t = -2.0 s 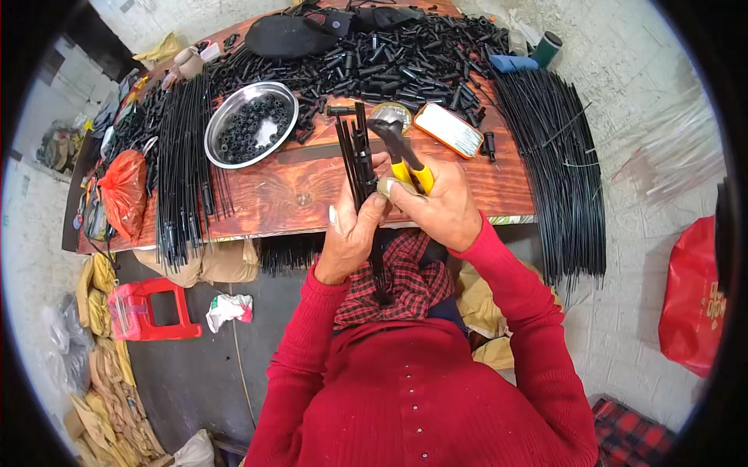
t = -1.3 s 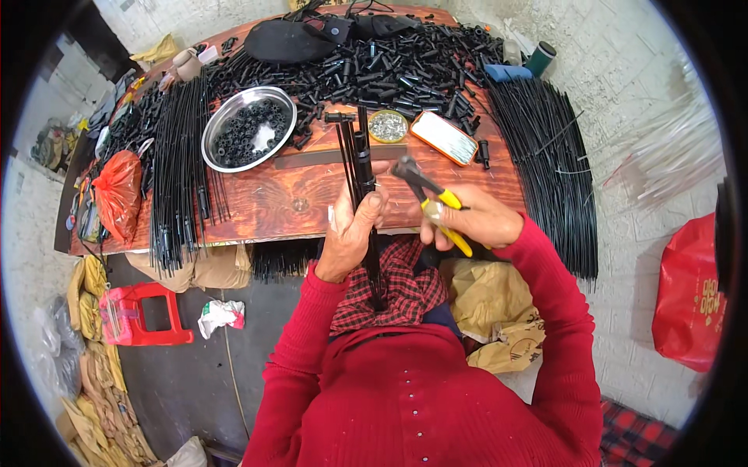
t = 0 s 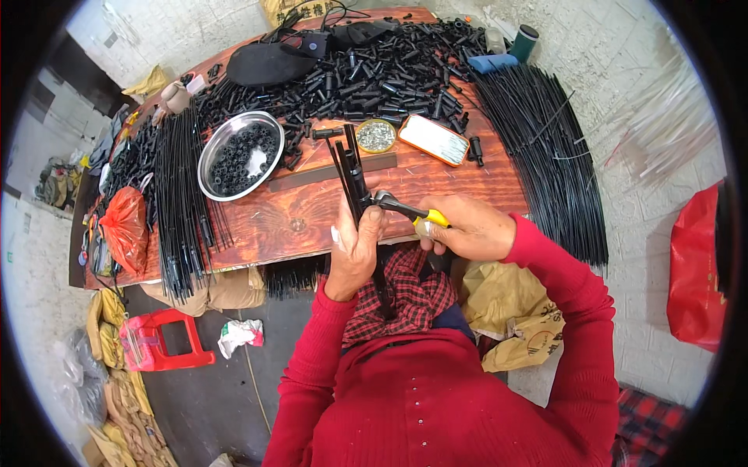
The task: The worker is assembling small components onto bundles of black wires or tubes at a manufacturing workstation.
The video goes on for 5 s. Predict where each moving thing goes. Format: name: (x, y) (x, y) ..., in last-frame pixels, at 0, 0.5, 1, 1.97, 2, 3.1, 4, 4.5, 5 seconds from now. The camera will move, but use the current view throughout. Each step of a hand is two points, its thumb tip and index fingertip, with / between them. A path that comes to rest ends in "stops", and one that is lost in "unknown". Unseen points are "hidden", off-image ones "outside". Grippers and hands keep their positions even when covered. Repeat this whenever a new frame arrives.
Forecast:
bundle of black umbrella ribs: (365, 210) (369, 210) (363, 213) (366, 211) (366, 211) (368, 208) (359, 208) (342, 209) (341, 217)
yellow-handled pliers: (415, 214) (412, 206) (424, 216) (425, 216) (425, 216) (416, 207) (408, 208) (382, 200) (390, 201)
left hand: (375, 203)/(373, 179) (381, 204)/(376, 177) (376, 209)/(377, 184) (378, 207)/(382, 190) (377, 207)/(382, 190) (380, 203)/(377, 182) (373, 206)/(369, 190) (347, 198)/(348, 177) (331, 208)/(353, 209)
right hand: (425, 229)/(422, 226) (435, 226)/(436, 217) (430, 231)/(430, 248) (435, 229)/(430, 241) (435, 229)/(430, 241) (435, 221)/(436, 211) (422, 223)/(426, 225) (393, 214)/(402, 211) (399, 216)/(417, 204)

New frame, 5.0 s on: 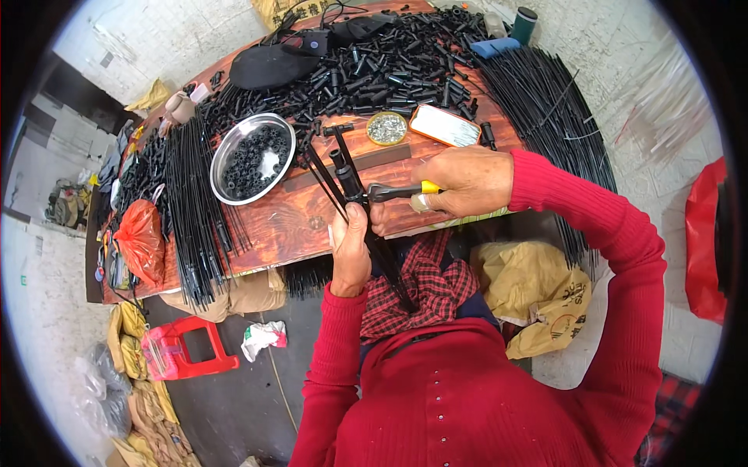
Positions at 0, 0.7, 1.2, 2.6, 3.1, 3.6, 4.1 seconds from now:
bundle of black umbrella ribs: (361, 210) (364, 215) (365, 220) (356, 227) stops
yellow-handled pliers: (409, 190) (419, 203) (430, 212) (412, 224) (415, 226) (411, 220) (413, 227)
left hand: (351, 201)/(372, 201) (355, 202)/(376, 189) (353, 210)/(383, 187) (336, 214)/(365, 193) (350, 214)/(369, 192) (341, 214)/(361, 193) (347, 221)/(370, 201)
right hand: (420, 206)/(436, 192) (417, 217)/(436, 221) (427, 228)/(436, 243) (405, 241)/(414, 256) (412, 241)/(424, 257) (408, 236)/(419, 250) (413, 243)/(424, 254)

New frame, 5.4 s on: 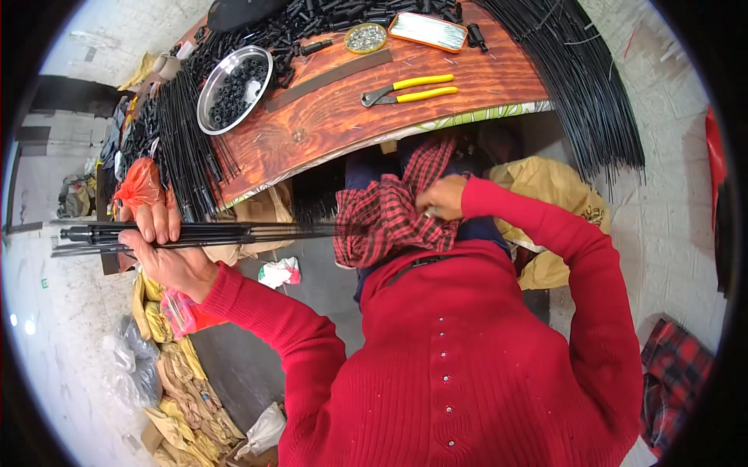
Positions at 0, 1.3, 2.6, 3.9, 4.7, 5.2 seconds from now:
bundle of black umbrella ribs: (193, 235) (540, 154) (391, 101) (362, 106) (355, 106) (344, 117)
thin silver wire: hidden hidden hidden (329, 17) (327, 28) (317, 37)
left hand: (119, 234)/(128, 206) (429, 154)/(442, 153) (362, 70)/(357, 56) (324, 40)/(338, 18) (326, 61)/(311, 39) (314, 69)/(308, 51)
right hand: (430, 211)/(424, 205) (534, 154)/(526, 174) (367, 133)/(380, 162) (351, 35)/(347, 45) (351, 25)/(324, 39) (326, 41)/(325, 55)

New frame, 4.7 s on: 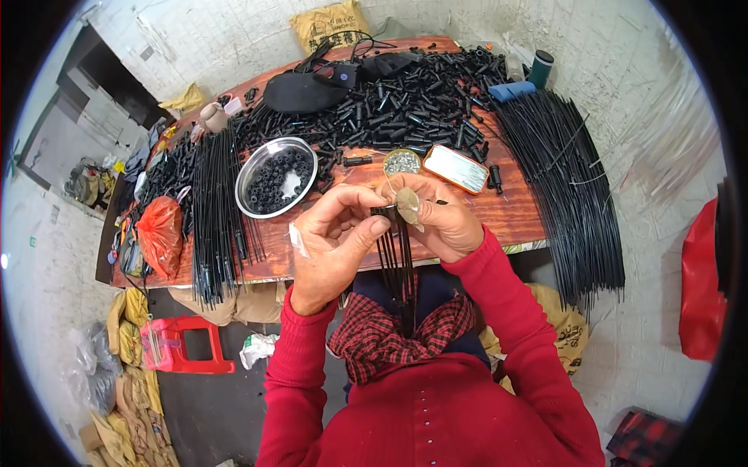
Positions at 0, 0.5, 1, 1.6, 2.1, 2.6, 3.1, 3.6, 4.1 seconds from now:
bundle of black umbrella ribs: (399, 266) (390, 276) (392, 284) (393, 280) (395, 282) (395, 282) (394, 281) (389, 279) (412, 275)
thin silver wire: (389, 190) (381, 199) (386, 213) (396, 209) (392, 218) (387, 223) (377, 221) (372, 217) (404, 232)
left hand: (383, 221)/(375, 197) (375, 230)/(372, 211) (375, 240)/(371, 230) (374, 229)/(364, 223) (370, 236)/(368, 229) (380, 241)/(371, 211) (385, 239)/(369, 223) (380, 235)/(357, 226) (406, 250)/(408, 231)
right hand: (411, 200)/(383, 196) (390, 210)/(383, 215) (392, 236)/(385, 228) (390, 222)/(389, 211) (398, 226)/(390, 222) (398, 238)/(387, 212) (395, 249)/(384, 228) (384, 243)/(376, 229) (419, 251)/(409, 234)

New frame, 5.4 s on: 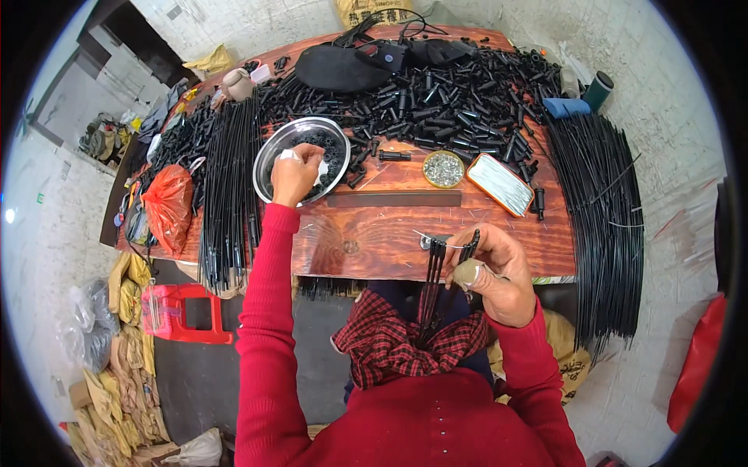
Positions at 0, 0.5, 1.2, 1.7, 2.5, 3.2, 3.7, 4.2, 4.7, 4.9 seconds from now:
bundle of black umbrella ribs: (436, 286) (436, 286) (413, 307) (412, 305) (414, 301) (421, 311) (418, 310) (424, 313) stops
small black round notched cap: hidden hidden (400, 232) (386, 220) (408, 225) (412, 246) (401, 243) (409, 247) (419, 243) (419, 239)
thin silver wire: (442, 243) (429, 235) (405, 245) (404, 241) (406, 239) (418, 238) (415, 236) (419, 237) (401, 251) (400, 249)
left hand: (317, 155)/(318, 152) (328, 157)/(322, 152) (378, 233)/(399, 214) (371, 224)/(392, 194) (388, 229)/(408, 191) (389, 240)/(389, 234) (373, 238)/(380, 228) (381, 244)/(389, 233) (407, 277)/(405, 196) (410, 275)/(406, 193)
right hand: (471, 274)/(459, 254) (457, 264)/(450, 252) (414, 278)/(406, 259) (414, 274)/(408, 260) (410, 278)/(404, 251) (412, 280)/(408, 256) (407, 278)/(407, 261) (412, 276)/(405, 257) (428, 276)/(414, 256) (427, 272)/(415, 254)

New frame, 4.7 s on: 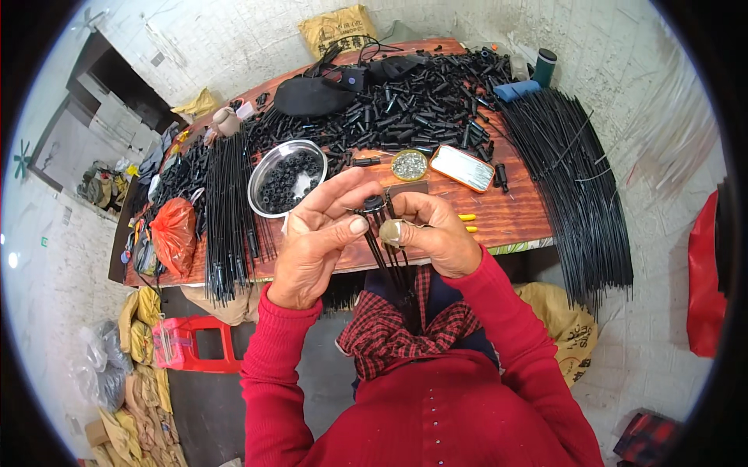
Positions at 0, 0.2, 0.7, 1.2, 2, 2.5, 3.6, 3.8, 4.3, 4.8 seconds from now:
bundle of black umbrella ribs: (394, 262) (392, 260) (394, 256) (399, 257) (388, 257) (379, 251) (368, 253) (368, 253) (364, 258) (373, 261)
small black round notched cap: (373, 203) (372, 199) (380, 197) (389, 197) (359, 192) (347, 193) (330, 198) (331, 200) (320, 202) (327, 209)
thin silver wire: (360, 211) (359, 209) (368, 204) (378, 204) (375, 194) (365, 192) (352, 195) (356, 198) (336, 214) (344, 219)
left hand: (363, 224)/(358, 171) (365, 222)/(356, 167) (371, 215)/(364, 170) (374, 216)/(379, 169) (361, 211)/(354, 184) (354, 211)/(349, 183) (343, 206)/(343, 176) (341, 210)/(341, 174) (324, 211)/(332, 175) (340, 221)/(347, 191)
right hand: (385, 229)/(375, 218) (385, 226)/(375, 216) (394, 220)/(383, 212) (399, 222)/(388, 215) (367, 221)/(365, 208) (369, 219)/(371, 213) (353, 230)/(376, 221) (361, 231)/(350, 227) (348, 218)/(326, 209) (349, 216)/(328, 226)

